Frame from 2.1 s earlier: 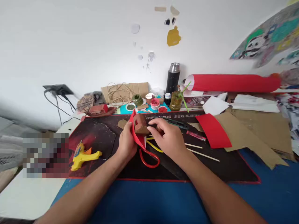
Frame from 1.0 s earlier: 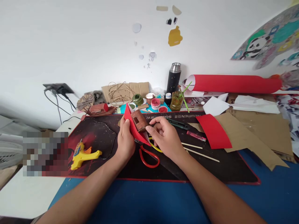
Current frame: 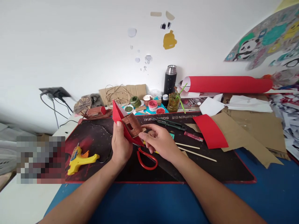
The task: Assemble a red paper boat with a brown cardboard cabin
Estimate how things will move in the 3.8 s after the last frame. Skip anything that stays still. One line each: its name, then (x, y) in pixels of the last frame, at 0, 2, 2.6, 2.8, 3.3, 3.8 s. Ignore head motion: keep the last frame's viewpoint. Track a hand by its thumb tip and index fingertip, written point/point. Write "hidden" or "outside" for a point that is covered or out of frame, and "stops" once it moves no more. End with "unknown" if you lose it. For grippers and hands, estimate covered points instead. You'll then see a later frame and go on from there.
left hand: (117, 120)/(127, 117) (119, 120)/(129, 118) (122, 121)/(131, 121) (122, 122)/(131, 123) (122, 119)/(130, 120) (124, 121)/(131, 118)
right hand: (138, 134)/(138, 130) (136, 132)/(139, 134) (137, 133)/(141, 136) (136, 133)/(142, 136) (137, 131)/(138, 135) (142, 126)/(144, 132)

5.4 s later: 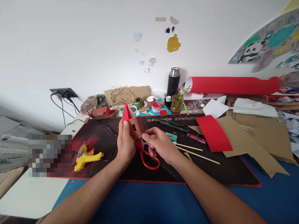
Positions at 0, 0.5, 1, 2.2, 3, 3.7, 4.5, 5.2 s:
red paper boat with brown cardboard cabin: (135, 128) (135, 128) (134, 127) (135, 124) (139, 122) (139, 122) (135, 122) (137, 126)
right hand: (140, 133)/(145, 135) (140, 133)/(146, 135) (144, 127)/(145, 135) unknown

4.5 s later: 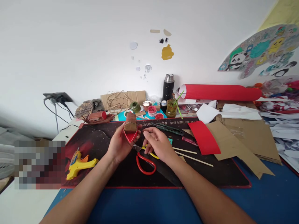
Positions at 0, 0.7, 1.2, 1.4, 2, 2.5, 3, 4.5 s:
red paper boat with brown cardboard cabin: (131, 126) (133, 131) (135, 132) (137, 134) (143, 128) (143, 129) (144, 128) (143, 132)
left hand: (127, 124)/(135, 122) (130, 126)/(139, 124) (133, 129)/(142, 129) (138, 132)/(144, 136) (132, 130)/(138, 123) (133, 130)/(139, 123) (134, 128)/(132, 130) (136, 139)/(132, 138)
right hand: (142, 131)/(143, 134) (148, 124)/(148, 127) (150, 125)/(146, 129) (146, 130)/(145, 135) (146, 128)/(153, 130) (145, 130)/(151, 131) (146, 129)/(153, 130) (144, 132)/(150, 133)

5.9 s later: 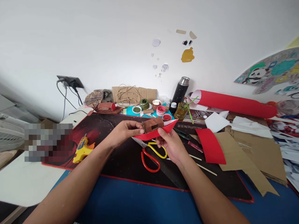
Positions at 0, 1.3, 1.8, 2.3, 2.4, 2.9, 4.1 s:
red paper boat with brown cardboard cabin: (153, 129) (160, 136) (159, 139) (156, 141) (155, 141) (138, 123) (141, 125)
left hand: (147, 131)/(142, 132) (151, 139)/(149, 134) (149, 129)/(156, 133) (154, 136)/(159, 137) (155, 137)/(158, 133) (142, 119)/(142, 118) (147, 125)/(146, 121)
right hand: (157, 128)/(158, 132) (166, 126)/(157, 133) (165, 126)/(153, 134) (152, 130)/(151, 132) (151, 133)/(151, 133) (157, 128)/(154, 127) (152, 132)/(153, 131)

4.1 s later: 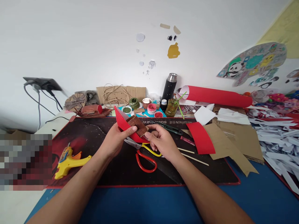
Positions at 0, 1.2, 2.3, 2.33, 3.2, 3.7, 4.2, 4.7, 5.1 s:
red paper boat with brown cardboard cabin: (133, 126) (132, 129) (135, 129) (136, 129) (137, 130) (134, 131) (133, 149) (142, 120) (128, 124)
left hand: (138, 126)/(137, 122) (140, 130)/(138, 124) (130, 121)/(135, 120) (131, 121)/(135, 120) (132, 123)/(136, 120) (130, 121)/(135, 120) (138, 133)/(144, 133) (111, 112)/(136, 116) (119, 110)/(123, 114)
right hand: (145, 132)/(145, 130) (144, 132)/(144, 130) (145, 130)/(148, 136) (145, 131)/(148, 136) (141, 134)/(147, 139) (143, 133)/(145, 138) (152, 124)/(149, 128) (158, 120)/(158, 126) (146, 129)/(147, 132)

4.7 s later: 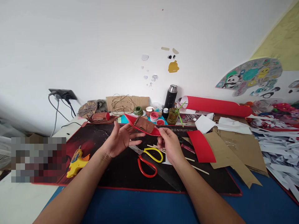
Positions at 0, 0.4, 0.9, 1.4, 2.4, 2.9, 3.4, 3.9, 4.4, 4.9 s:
red paper boat with brown cardboard cabin: (143, 126) (132, 130) (136, 138) (140, 136) (137, 136) (137, 136) (137, 136) (140, 138) (147, 139) (145, 139)
small arch-shaped cardboard piece: (124, 133) (124, 133) (124, 133) (124, 133) (124, 134) (123, 134) (134, 140) (140, 141) (147, 148) (146, 143)
left hand: (119, 119)/(139, 123) (125, 117)/(128, 121) (136, 127)/(136, 126) (142, 123)/(140, 122) (127, 132)/(124, 128) (125, 131)/(121, 131) (136, 141)/(138, 122) (140, 139)/(143, 123) (147, 148)/(150, 121) (146, 140)/(142, 125)
right hand: (158, 127)/(159, 132) (148, 135)/(149, 138) (153, 131)/(151, 135) (153, 131)/(150, 136) (153, 132)/(150, 136) (151, 133)/(150, 137) (149, 135)/(149, 138) (147, 135)/(148, 132) (149, 132)/(145, 138) (147, 134)/(144, 141)

